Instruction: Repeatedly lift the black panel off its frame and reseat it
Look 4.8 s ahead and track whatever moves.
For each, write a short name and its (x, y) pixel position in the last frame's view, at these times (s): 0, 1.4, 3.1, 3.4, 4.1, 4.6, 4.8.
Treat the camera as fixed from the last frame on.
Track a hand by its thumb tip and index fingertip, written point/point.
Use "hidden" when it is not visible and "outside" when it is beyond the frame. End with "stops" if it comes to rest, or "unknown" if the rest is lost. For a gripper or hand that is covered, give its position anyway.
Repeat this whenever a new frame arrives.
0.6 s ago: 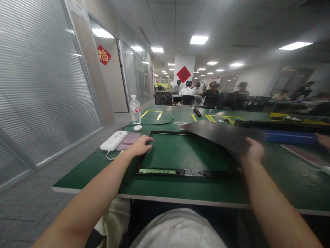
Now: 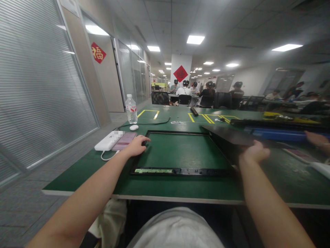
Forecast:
black flat panel: (229, 138) (232, 137) (208, 128) (189, 135) (171, 137) (175, 140) (176, 140)
left hand: (144, 149)/(151, 143) (143, 149)/(151, 144) (146, 136)/(148, 132) (143, 131)/(148, 132) (140, 131)/(142, 127) (143, 136)/(147, 129) (145, 137)/(148, 130)
right hand: (253, 142)/(260, 142) (241, 139)/(240, 139) (238, 138)/(242, 135) (231, 137)/(230, 135) (217, 144)/(214, 142) (219, 144)/(220, 143) (222, 144)/(222, 143)

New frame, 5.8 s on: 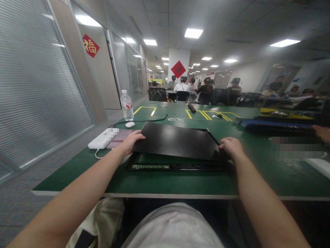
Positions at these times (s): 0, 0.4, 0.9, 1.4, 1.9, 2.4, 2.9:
left hand: (146, 138)/(147, 133) (147, 139)/(147, 134) (148, 140)/(149, 136) (148, 141)/(149, 136) (148, 142)/(150, 133) (147, 136)/(149, 131) (147, 142)/(145, 140)

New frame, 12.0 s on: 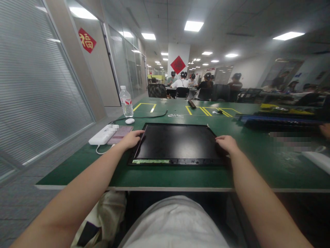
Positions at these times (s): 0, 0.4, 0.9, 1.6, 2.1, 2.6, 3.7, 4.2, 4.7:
black flat panel: (178, 141) (178, 138) (177, 138) (177, 138) (177, 137) (177, 135) (180, 123) (189, 128) (219, 122)
left hand: (140, 140)/(147, 133) (143, 134)/(146, 124) (144, 132)/(143, 124) (148, 134)/(148, 128) (148, 134)/(148, 126) (148, 130)/(150, 123) (140, 124)/(141, 115) (147, 127)/(147, 126) (146, 141)/(148, 135)
right hand: (217, 141)/(214, 140) (216, 142)/(215, 141) (216, 141)/(215, 141) (216, 141)/(214, 141) (216, 141)/(215, 140) (216, 141)/(215, 139) (228, 123)/(218, 121) (230, 128)/(227, 123) (241, 130)/(248, 127)

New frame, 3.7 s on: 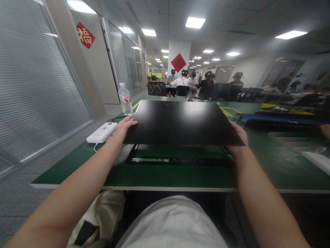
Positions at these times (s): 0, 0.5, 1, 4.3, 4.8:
black flat panel: (180, 122) (189, 127) (219, 121) (216, 121) (187, 124)
left hand: (139, 123)/(140, 113) (146, 125)/(146, 124) (145, 139)/(147, 134) (147, 131)/(147, 129) (140, 121)/(140, 122)
right hand: (228, 123)/(219, 121) (230, 128)/(228, 123) (241, 129)/(249, 127) (235, 128)/(239, 127) (229, 126)/(228, 125)

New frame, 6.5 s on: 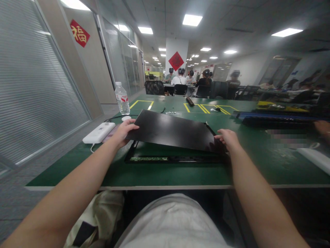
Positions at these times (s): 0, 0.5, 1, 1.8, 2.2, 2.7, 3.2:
left hand: (140, 128)/(138, 122) (144, 133)/(141, 127) (145, 134)/(142, 129) (145, 136)/(144, 128) (145, 135)/(144, 128) (146, 134)/(146, 126) (146, 134)/(146, 126)

